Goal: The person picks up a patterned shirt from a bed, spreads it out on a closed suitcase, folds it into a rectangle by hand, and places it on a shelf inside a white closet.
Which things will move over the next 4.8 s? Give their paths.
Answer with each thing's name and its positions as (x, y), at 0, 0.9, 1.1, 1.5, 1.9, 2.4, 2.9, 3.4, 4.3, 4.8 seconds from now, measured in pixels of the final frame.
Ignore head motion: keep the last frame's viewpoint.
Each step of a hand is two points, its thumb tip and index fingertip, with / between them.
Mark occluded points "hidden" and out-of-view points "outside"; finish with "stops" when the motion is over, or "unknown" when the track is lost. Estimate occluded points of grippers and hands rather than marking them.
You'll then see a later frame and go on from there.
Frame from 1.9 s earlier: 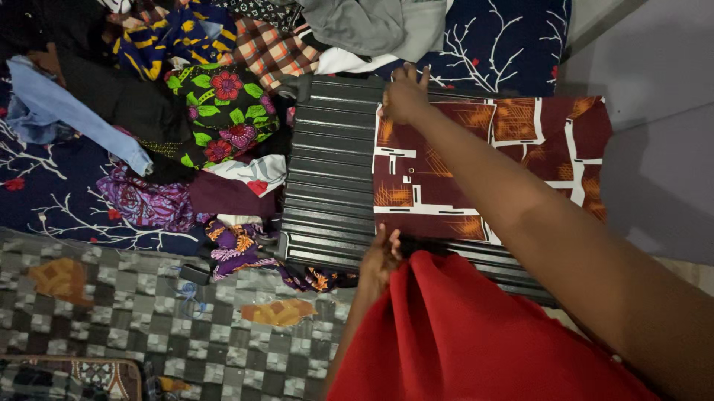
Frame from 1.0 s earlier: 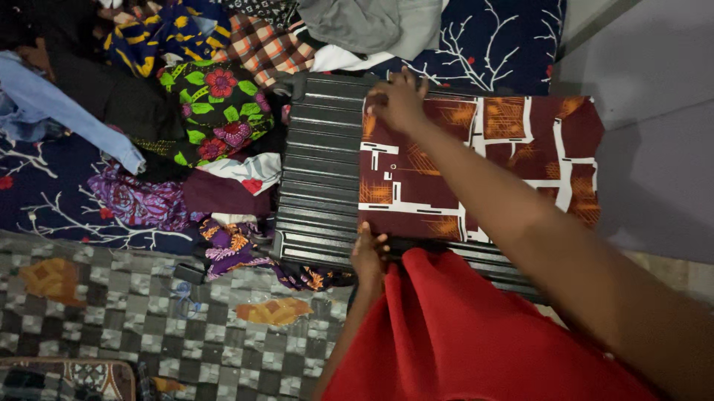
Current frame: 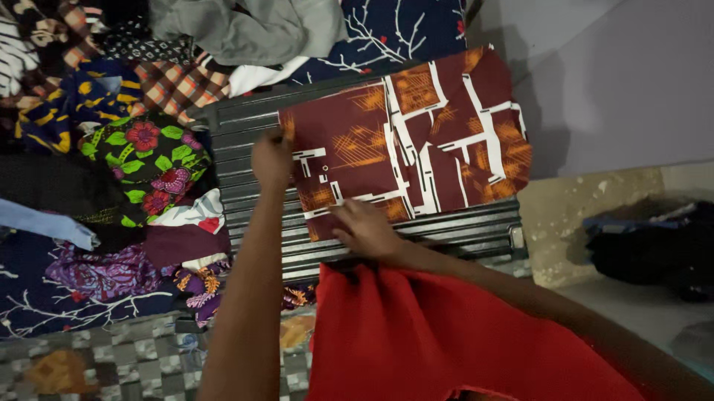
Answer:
maroon, orange and white patterned shirt: (407, 145) (401, 142) (411, 143) (446, 151) (454, 143) (467, 132) (479, 127) (509, 95) (435, 175) (426, 175)
left hand: (289, 137)/(279, 140) (290, 115)/(288, 126) (310, 95)/(311, 108) (430, 54)/(427, 72) (490, 71)/(487, 74) (425, 131)/(407, 126) (443, 127)/(438, 124) (542, 120)/(539, 94) (472, 247)/(468, 224) (403, 236)/(392, 241)
right hand: (333, 230)/(331, 205) (314, 228)/(307, 212) (343, 236)/(351, 233) (458, 202)/(465, 199) (512, 185)/(519, 180) (516, 178)/(524, 178) (529, 177)/(544, 167) (534, 105)/(494, 108) (539, 168)/(515, 177) (489, 175)/(490, 161)

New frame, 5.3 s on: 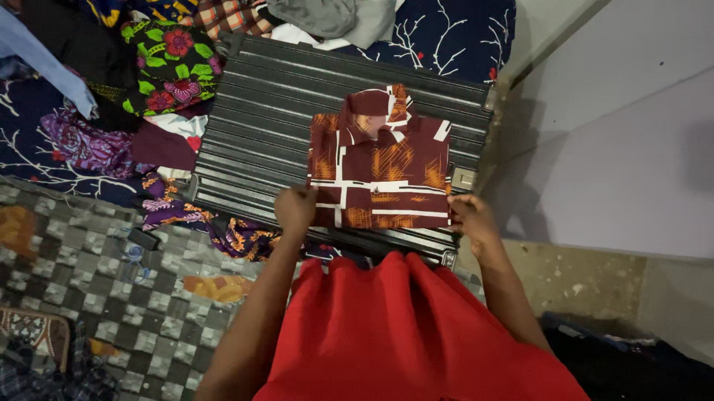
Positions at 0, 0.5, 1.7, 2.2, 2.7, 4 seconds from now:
maroon, orange and white patterned shirt: (379, 167) (376, 165) (368, 172) (364, 174) stops
left hand: (316, 188)/(308, 192) (328, 139)/(314, 132) (313, 183)/(310, 189) (312, 207)/(302, 211) (305, 208)/(304, 214) (301, 228)/(301, 228)
right hand: (450, 198)/(450, 200) (433, 182)/(439, 178) (426, 167)/(432, 161) (418, 191)/(434, 195) (422, 199)/(422, 203) (423, 207)/(431, 214)

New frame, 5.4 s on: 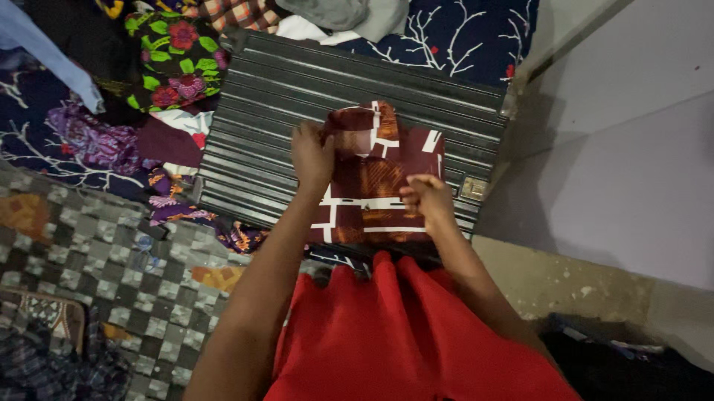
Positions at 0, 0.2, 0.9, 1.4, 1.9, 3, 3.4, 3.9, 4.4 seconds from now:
maroon, orange and white patterned shirt: (375, 180) (358, 174) (369, 173) (361, 180) (366, 177) (361, 192) stops
left hand: (333, 139)/(319, 129) (342, 112)/(341, 91) (356, 99)/(355, 94) (358, 107)/(357, 97) (329, 130)/(328, 127) (292, 149)/(291, 144) (304, 142)/(295, 131) (348, 167)/(318, 132) (350, 169)/(329, 137)
right hand: (410, 180)/(409, 182) (395, 137)/(394, 141) (412, 104)/(409, 97) (374, 136)/(395, 120) (387, 127)/(401, 122) (427, 148)/(434, 148) (405, 143)/(410, 142) (374, 155)/(388, 131) (363, 165)/(376, 139)

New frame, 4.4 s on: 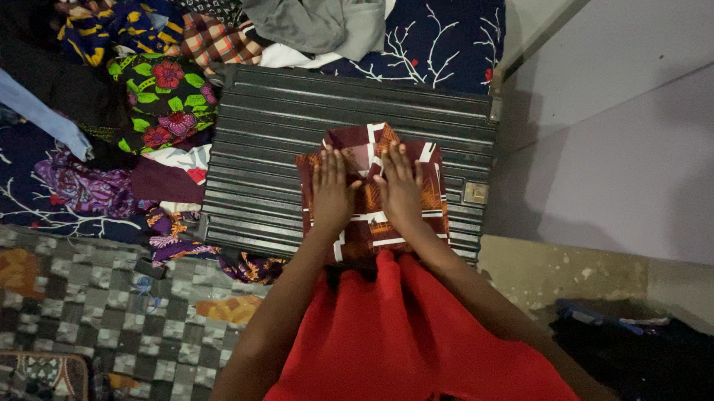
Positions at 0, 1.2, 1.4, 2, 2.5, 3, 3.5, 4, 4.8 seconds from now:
maroon, orange and white patterned shirt: (370, 198) (377, 203) (380, 208) (378, 209) (378, 199) (415, 257) (505, 375) outside outside
left hand: (362, 180)/(338, 150) (320, 251)/(314, 256) (323, 252)/(314, 256) (332, 232)/(316, 238) (336, 215)/(326, 227) (336, 254)/(348, 252) (414, 334)/(422, 317) (549, 364)/(550, 352) outside
right hand: (376, 174)/(385, 148) (449, 237)/(452, 239) (454, 235)/(461, 233) (433, 216)/(440, 214) (429, 221)/(430, 224) (483, 272)/(478, 261) outside/(588, 383) outside outside

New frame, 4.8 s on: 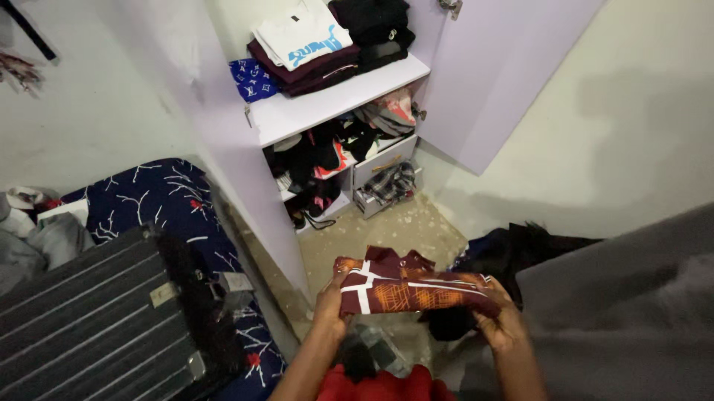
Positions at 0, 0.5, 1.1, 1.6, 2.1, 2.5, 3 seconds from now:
maroon, orange and white patterned shirt: (411, 286) (389, 186) (315, 106) outside (151, 4) (130, 14) (159, 22)
left hand: (344, 269)/(352, 267) (323, 186)/(331, 189) (247, 113)/(254, 112) (93, 23)/(99, 21) (129, 64)/(133, 64) (117, 77)/(86, 67) (164, 68)/(127, 54)
right hand: (487, 287)/(482, 275) (453, 168)/(458, 160) (376, 66)/(368, 69) outside (219, 8)/outside (193, 16)/outside (190, 35)/(192, 3)

